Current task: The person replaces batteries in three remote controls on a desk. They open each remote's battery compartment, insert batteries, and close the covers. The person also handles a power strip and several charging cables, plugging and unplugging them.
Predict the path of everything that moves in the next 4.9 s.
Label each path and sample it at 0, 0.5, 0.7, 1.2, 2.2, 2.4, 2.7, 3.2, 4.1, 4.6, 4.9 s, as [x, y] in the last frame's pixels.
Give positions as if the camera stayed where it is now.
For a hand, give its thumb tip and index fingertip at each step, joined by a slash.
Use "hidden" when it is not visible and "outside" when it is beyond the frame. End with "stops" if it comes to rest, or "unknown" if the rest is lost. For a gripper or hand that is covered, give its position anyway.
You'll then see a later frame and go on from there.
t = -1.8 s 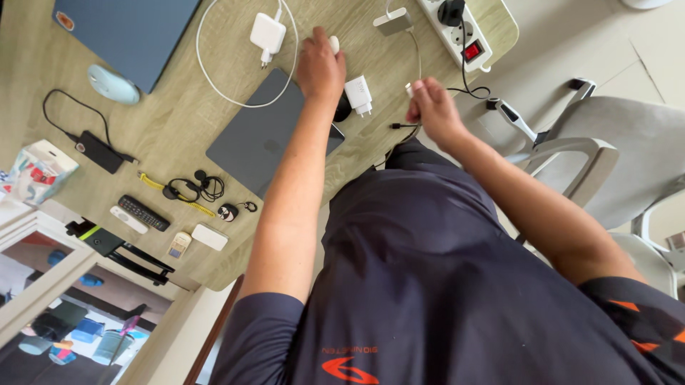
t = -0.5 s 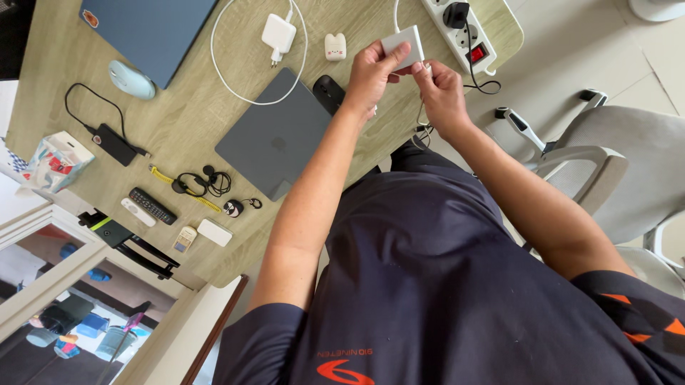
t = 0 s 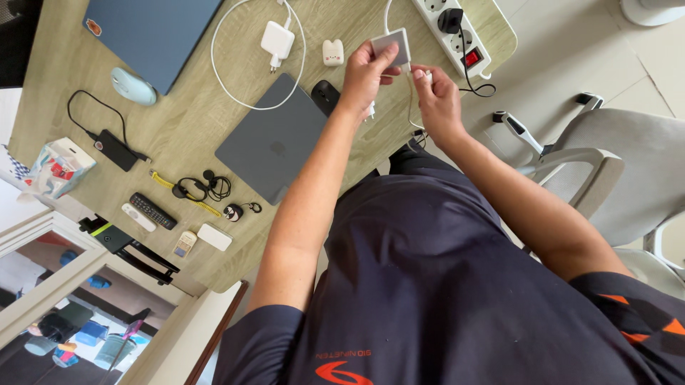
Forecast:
silver-white USB hub adapter: [392, 48] [395, 50] [398, 48] [396, 43] [404, 42] [409, 46] [417, 53] stops
short white USB cable: [411, 107] [416, 111] [414, 112] [413, 135] [418, 138] [425, 147] [437, 147] [422, 70] [425, 75] stops
left hand: [393, 46]/[395, 49] [398, 43]/[401, 47] [398, 39]/[403, 43] [394, 34]/[400, 39] [405, 15]/[384, 7] outside outside outside outside outside outside
right hand: [418, 72]/[412, 72] [408, 67]/[405, 76] [410, 67]/[406, 76] [408, 62]/[407, 71] [408, 60]/[407, 69] [410, 57]/[415, 67] [414, 59]/[420, 65] [412, 64]/[421, 73] [416, 68]/[423, 71] stops

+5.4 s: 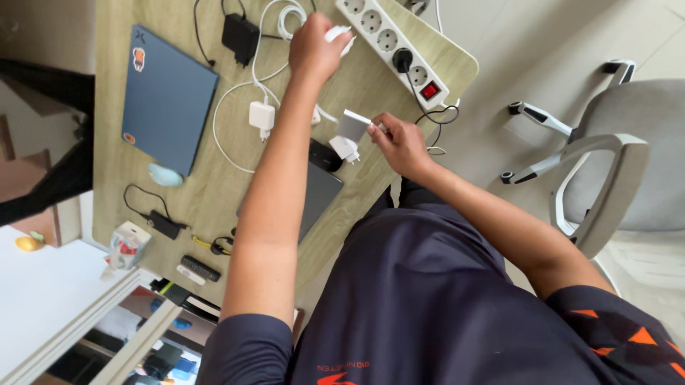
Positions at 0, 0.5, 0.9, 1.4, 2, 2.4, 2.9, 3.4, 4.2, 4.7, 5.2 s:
silver-white USB hub adapter: [354, 125] [356, 135] [348, 128] [355, 118] [335, 95] [337, 95] [343, 107] stops
short white USB cable: [382, 128] [384, 134] [379, 130] [393, 168] [389, 186] [393, 185] [373, 162] [342, 223] [250, 317] [250, 281] [266, 260]
white wall charger plug: [339, 38] [326, 53] [341, 71] [341, 71] [341, 71] [341, 71] [341, 71] [341, 71] hidden hidden hidden
left hand: [346, 34]/[329, 33] [330, 51]/[308, 41] [344, 124]/[355, 127] [358, 107]/[364, 109] [342, 87]/[346, 91] [333, 100]/[339, 108] [366, 195]/[377, 182] [321, 231]/[330, 212] [218, 318]/[225, 314] [228, 281]/[222, 279] [224, 278]/[201, 283]
right hand: [369, 127]/[374, 127] [373, 135]/[374, 145] [365, 131]/[363, 141] [368, 126]/[369, 136] [376, 158]/[376, 167] [381, 147]/[376, 157] [355, 143]/[345, 152] [316, 224]/[301, 194] [233, 306]/[242, 297] [224, 275]/[212, 265] [452, 174]/[442, 166]

